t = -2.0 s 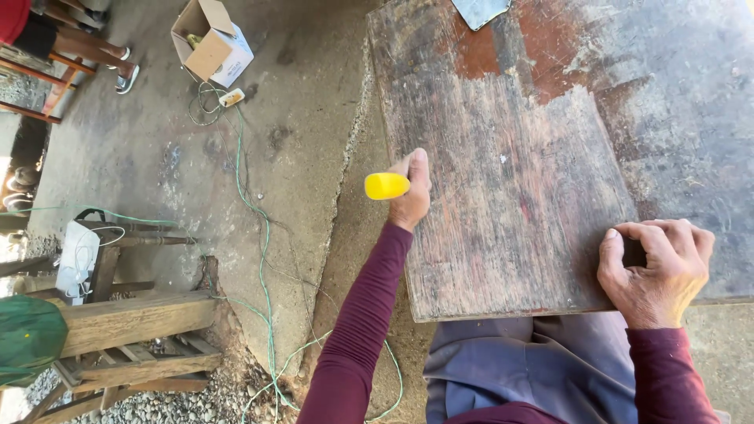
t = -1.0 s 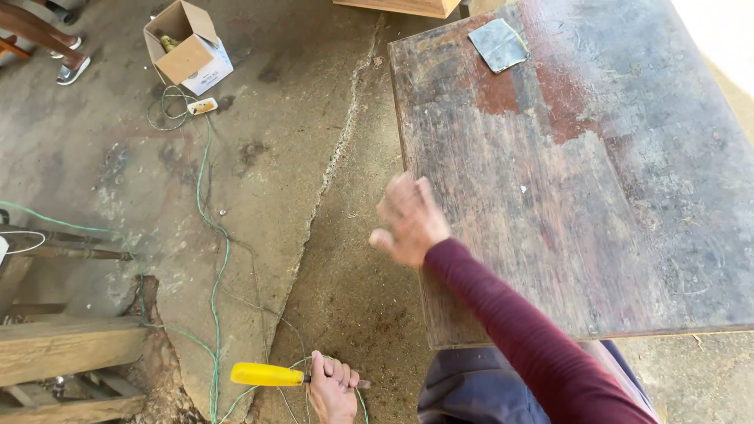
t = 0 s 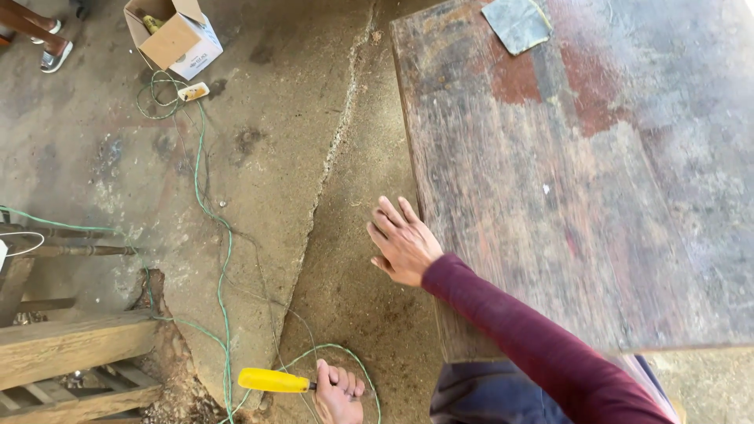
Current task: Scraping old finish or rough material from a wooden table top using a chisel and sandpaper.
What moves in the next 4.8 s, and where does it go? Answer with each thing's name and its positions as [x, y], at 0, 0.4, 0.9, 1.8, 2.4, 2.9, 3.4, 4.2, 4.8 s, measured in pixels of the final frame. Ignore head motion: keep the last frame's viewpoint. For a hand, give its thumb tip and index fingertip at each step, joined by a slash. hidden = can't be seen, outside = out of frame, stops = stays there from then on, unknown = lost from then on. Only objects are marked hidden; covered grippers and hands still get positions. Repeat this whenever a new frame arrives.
chisel with yellow handle: [304, 384] [317, 375] [361, 217] [433, 139] [440, 144] [447, 210] [433, 138] [437, 145] [455, 191]
left hand: [318, 361]/[332, 379] [330, 353]/[341, 376] [392, 196]/[408, 224] [462, 153]/[452, 143] [477, 170]/[452, 146] [482, 212]/[455, 177] [464, 164]/[443, 138] [473, 170]/[451, 143] [483, 201]/[456, 168]
right hand: [375, 261]/[373, 223] [471, 363]/[467, 303] [667, 324]/[712, 274] [411, 165]/[432, 163] [414, 150]/[441, 161] [412, 221]/[448, 234] [404, 154]/[427, 156] [409, 159]/[441, 170] [422, 201]/[464, 214]

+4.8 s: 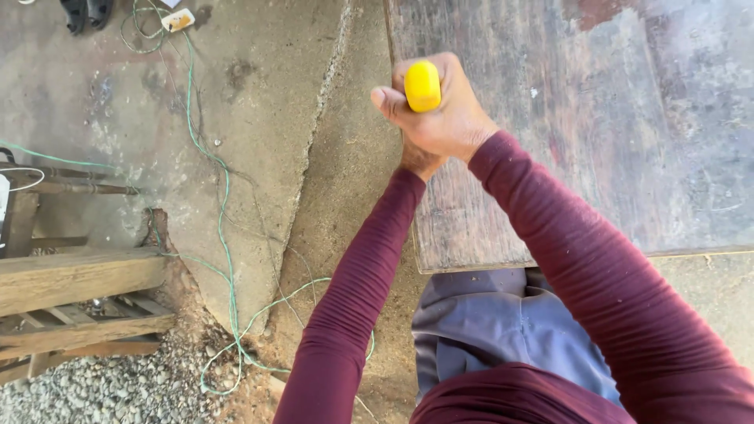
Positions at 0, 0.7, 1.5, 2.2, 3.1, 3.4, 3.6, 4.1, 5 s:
chisel with yellow handle: [423, 99] [416, 55] [665, 261] outside [387, 7] outside outside [401, 19] [409, 86]
left hand: [461, 118]/[433, 83] [452, 83]/[425, 55] [529, 241]/[527, 191] [347, 214]/[321, 193] [399, 57]/[396, 59] [408, 46]/[404, 35] [408, 48]/[406, 41] [402, 78]/[406, 63] [407, 130]/[408, 134]
right hand: [374, 97]/[418, 109] [361, 54]/[403, 66] [612, 220]/[628, 230] outside [336, 11]/[357, 15] outside outside [344, 11]/[370, 21] [359, 90]/[376, 95]

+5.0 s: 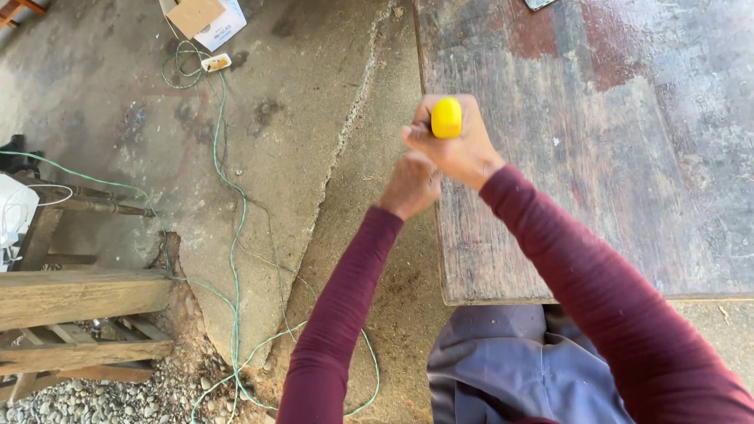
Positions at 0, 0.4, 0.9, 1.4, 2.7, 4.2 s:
chisel with yellow handle: [445, 132] [433, 90] [439, 109] [432, 95] [443, 143] [441, 131]
left hand: [434, 171]/[435, 175] [430, 122]/[429, 111] [442, 155]/[445, 143] [435, 132]/[433, 131] [444, 180]/[442, 184] [442, 165]/[446, 147]
right hand: [406, 132]/[422, 138] [393, 92]/[417, 90] [400, 114]/[417, 118] [396, 101]/[414, 103] [408, 153]/[424, 156] [409, 135]/[422, 135]

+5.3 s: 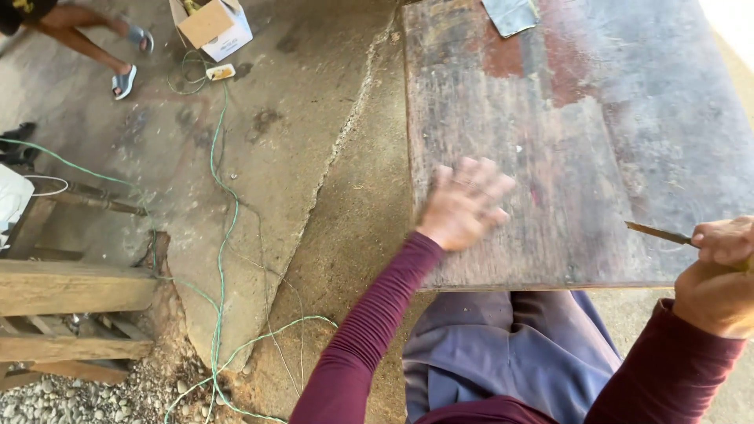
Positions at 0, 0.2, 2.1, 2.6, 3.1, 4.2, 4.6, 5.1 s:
chisel with yellow handle: [705, 244] [708, 254] [400, 195] [398, 176] [351, 275] [332, 309] [335, 186] [385, 57]
left hand: [503, 217]/[507, 180] [420, 182]/[409, 156] [420, 200]/[423, 204] [420, 193]/[420, 193] [398, 259]/[400, 257] [371, 296]/[374, 294] [382, 164]/[386, 162] [408, 86]/[412, 78]
right hand: outside/[727, 268] outside/[715, 281] unknown

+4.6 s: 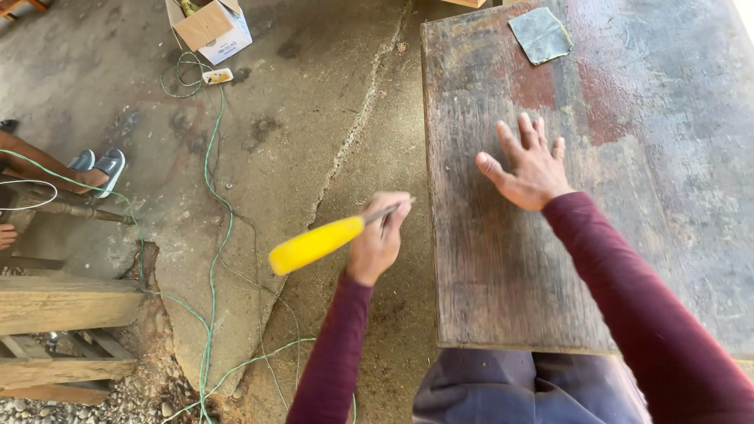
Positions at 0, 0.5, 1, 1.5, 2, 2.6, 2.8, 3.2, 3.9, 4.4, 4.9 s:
chisel with yellow handle: [349, 228] [415, 83] [450, 60] [442, 106] [450, 159] [448, 100] [444, 98] [455, 64] stops
left hand: [405, 207]/[408, 203] [433, 111]/[437, 102] [446, 109]/[445, 99] [441, 142]/[444, 123] [447, 189]/[452, 172] [445, 116]/[441, 108] [449, 119]/[439, 102] [451, 109]/[447, 101] [455, 109]/[448, 101] [456, 109]/[447, 105] [453, 112]/[446, 108]
right hand: [478, 167]/[492, 128] [427, 69]/[408, 48] [407, 50]/[421, 60] [403, 82]/[430, 98] [409, 151]/[438, 158] [411, 94]/[430, 97] [410, 86]/[429, 88] [414, 54]/[430, 65] [416, 56]/[433, 64] [417, 55]/[434, 63] [424, 56]/[440, 64]

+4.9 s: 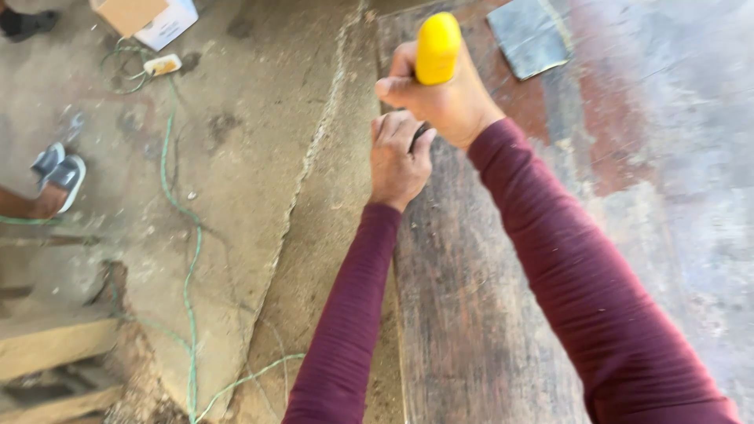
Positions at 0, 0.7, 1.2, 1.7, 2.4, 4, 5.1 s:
chisel with yellow handle: [432, 78] [408, 75] [417, 84] [436, 105] [423, 128] outside outside
left hand: [431, 131]/[422, 127] [417, 135]/[415, 124] [422, 144]/[418, 136] [428, 134]/[423, 122] [433, 163]/[432, 143] [441, 422]/[427, 383] [412, 390]/[373, 357]
right hand: [378, 86]/[401, 94] [360, 87]/[380, 92] [364, 96]/[388, 107] [375, 108]/[404, 113] [376, 139]/[399, 146] outside outside

